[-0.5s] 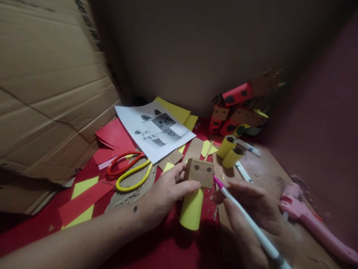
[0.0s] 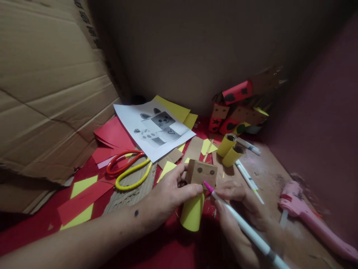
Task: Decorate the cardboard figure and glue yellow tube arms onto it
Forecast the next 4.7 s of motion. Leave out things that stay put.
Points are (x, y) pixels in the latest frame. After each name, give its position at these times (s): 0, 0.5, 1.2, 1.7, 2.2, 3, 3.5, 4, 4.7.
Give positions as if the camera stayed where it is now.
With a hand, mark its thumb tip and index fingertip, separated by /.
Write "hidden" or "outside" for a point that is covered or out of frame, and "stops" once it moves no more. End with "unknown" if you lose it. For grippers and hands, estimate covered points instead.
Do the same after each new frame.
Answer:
cardboard figure with cube head and yellow tube body: (197, 192) (198, 193) (198, 192) (197, 193) (197, 191) (196, 187) (196, 187) (194, 179) (207, 174)
white marker with pink tip: (251, 227) (249, 229) (254, 229) (252, 229) (261, 225) (247, 225) (245, 227) (267, 221) (306, 211)
left hand: (207, 186)/(205, 168) (208, 187)/(206, 169) (207, 186)/(206, 168) (209, 188)/(205, 170) (207, 186)/(205, 168) (205, 187)/(203, 167) (204, 186)/(202, 165) (202, 179)/(198, 159) (209, 186)/(208, 159)

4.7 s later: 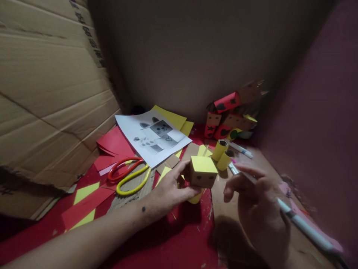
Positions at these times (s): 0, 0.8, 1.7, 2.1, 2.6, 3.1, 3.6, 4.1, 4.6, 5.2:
cardboard figure with cube head and yellow tube body: (201, 177) (198, 182) (200, 186) (200, 186) (200, 186) (200, 186) (201, 178) (197, 183) (200, 189) (195, 197)
white marker with pink tip: (279, 203) (279, 214) (294, 266) (287, 266) (290, 267) (272, 211) (235, 184) (229, 183) (231, 193) (227, 201)
left hand: (203, 188)/(202, 163) (200, 201)/(196, 161) (199, 240)/(202, 220) (203, 237)/(210, 240) (189, 235)/(203, 254) (173, 196)/(180, 164) (204, 198)/(209, 165) (210, 196)/(205, 162) (212, 203)/(205, 175) (207, 210)/(199, 181)
right hand: (258, 177)/(235, 172) (251, 189)/(238, 187) (250, 235)/(243, 223) (239, 232)/(234, 224) (244, 234)/(237, 226) (236, 192)/(237, 179) (210, 181)/(215, 165) (208, 178)/(211, 166) (209, 184)/(213, 174) (208, 194)/(209, 179)

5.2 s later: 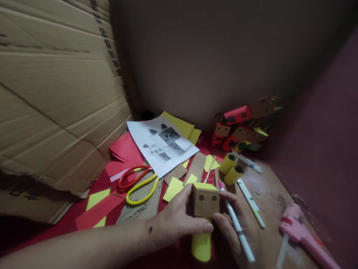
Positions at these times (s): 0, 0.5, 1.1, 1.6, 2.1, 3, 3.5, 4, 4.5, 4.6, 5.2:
white marker with pink tip: (236, 222) (259, 236) (255, 252) (252, 254) (248, 254) (247, 256) (249, 257) (252, 258) (253, 259) (253, 259) (248, 259)
left hand: (217, 232)/(208, 197) (214, 224)/(209, 193) (215, 225)/(209, 193) (216, 225)/(210, 194) (215, 220)/(209, 192) (215, 226)/(211, 198) stops
right hand: (216, 212)/(218, 196) (237, 208)/(232, 200) (232, 225)/(229, 221) (229, 225)/(223, 220) (226, 225)/(223, 219) (219, 226)/(219, 225) (220, 223)/(220, 225) (221, 221)/(221, 225) (221, 220)/(221, 224) (220, 220)/(220, 224) (220, 224)/(220, 227)

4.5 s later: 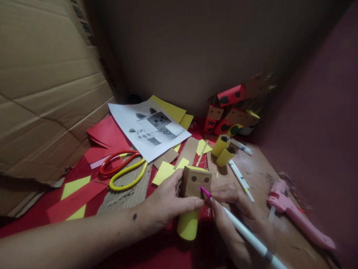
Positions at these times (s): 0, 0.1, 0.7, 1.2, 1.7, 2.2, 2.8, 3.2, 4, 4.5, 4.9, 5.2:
left hand: (208, 203)/(202, 178) (208, 204)/(201, 178) (206, 204)/(202, 178) (207, 204)/(201, 179) (207, 203)/(202, 179) (209, 203)/(202, 178) (206, 204)/(200, 178) (207, 209)/(201, 179) (208, 207)/(202, 179) (210, 212)/(202, 178) stops
right hand: (213, 197)/(212, 202) (212, 198)/(212, 201) (212, 202)/(211, 204) (214, 201)/(215, 204) (214, 202)/(214, 205) (217, 202)/(215, 203) (213, 204)/(212, 206) (215, 204)/(212, 207) (217, 204)/(214, 206) (215, 205)/(216, 207) stops

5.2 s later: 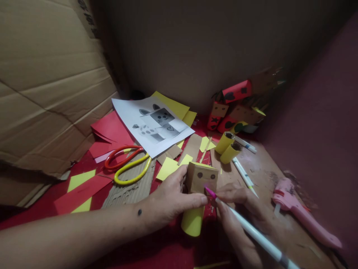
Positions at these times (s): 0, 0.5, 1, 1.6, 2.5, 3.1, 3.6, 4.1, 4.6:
white marker with pink tip: (253, 231) (251, 230) (250, 231) (248, 231) (253, 231) (255, 231) (268, 233) (256, 226) (257, 222)
left hand: (215, 206)/(204, 174) (214, 205)/(205, 174) (213, 204)/(206, 175) (213, 206)/(206, 175) (213, 206)/(207, 175) (214, 206)/(207, 175) (214, 200)/(207, 176) (214, 202)/(205, 176) (214, 198)/(206, 174)
right hand: (220, 202)/(219, 205) (219, 202)/(219, 204) (217, 201)/(218, 207) (216, 201)/(216, 207) (218, 199)/(218, 203) (219, 199)/(219, 206) (232, 200)/(232, 210) (232, 198)/(229, 204) (232, 197)/(224, 202)

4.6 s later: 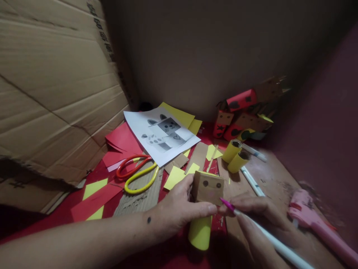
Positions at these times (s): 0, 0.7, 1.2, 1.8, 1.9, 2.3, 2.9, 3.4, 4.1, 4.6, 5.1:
white marker with pink tip: (269, 238) (270, 248) (269, 247) (270, 246) (272, 246) (274, 247) (271, 247) (273, 248) (274, 245) (269, 245) (260, 245)
right hand: (241, 209)/(233, 214) (229, 214)/(228, 219) (227, 213)/(227, 219) (229, 207)/(229, 214) (231, 208)/(232, 216) (231, 210)/(231, 214) (229, 209)/(229, 215) (232, 212)/(230, 217) (237, 210)/(235, 211) (239, 216)/(237, 212) (232, 218)/(229, 221)

